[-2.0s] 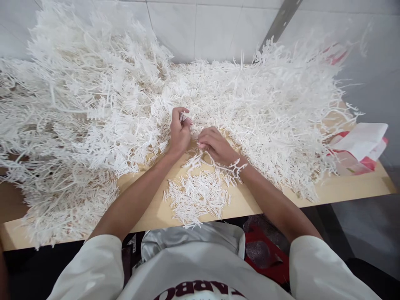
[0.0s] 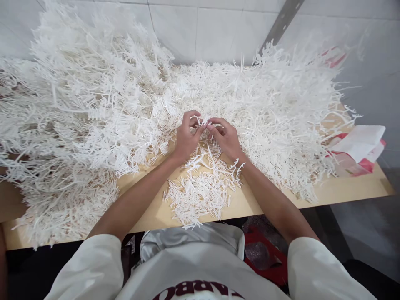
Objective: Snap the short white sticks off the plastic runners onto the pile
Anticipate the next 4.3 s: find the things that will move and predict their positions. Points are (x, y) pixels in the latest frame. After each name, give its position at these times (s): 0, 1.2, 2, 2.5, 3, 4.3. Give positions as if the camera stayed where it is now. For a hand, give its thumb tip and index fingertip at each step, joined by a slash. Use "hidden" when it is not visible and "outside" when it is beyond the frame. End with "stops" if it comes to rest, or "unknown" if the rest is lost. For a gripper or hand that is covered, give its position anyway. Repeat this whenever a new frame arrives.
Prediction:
left hand: (208, 125)/(201, 116) (198, 120)/(192, 116) (208, 124)/(204, 119) (207, 127)/(208, 125) (196, 121)/(196, 121) (205, 123)/(204, 125)
right hand: (209, 126)/(209, 123) (210, 127)/(214, 135) (210, 125)/(212, 124) (210, 123)/(211, 128) (208, 132)/(210, 137) (210, 126)/(204, 122)

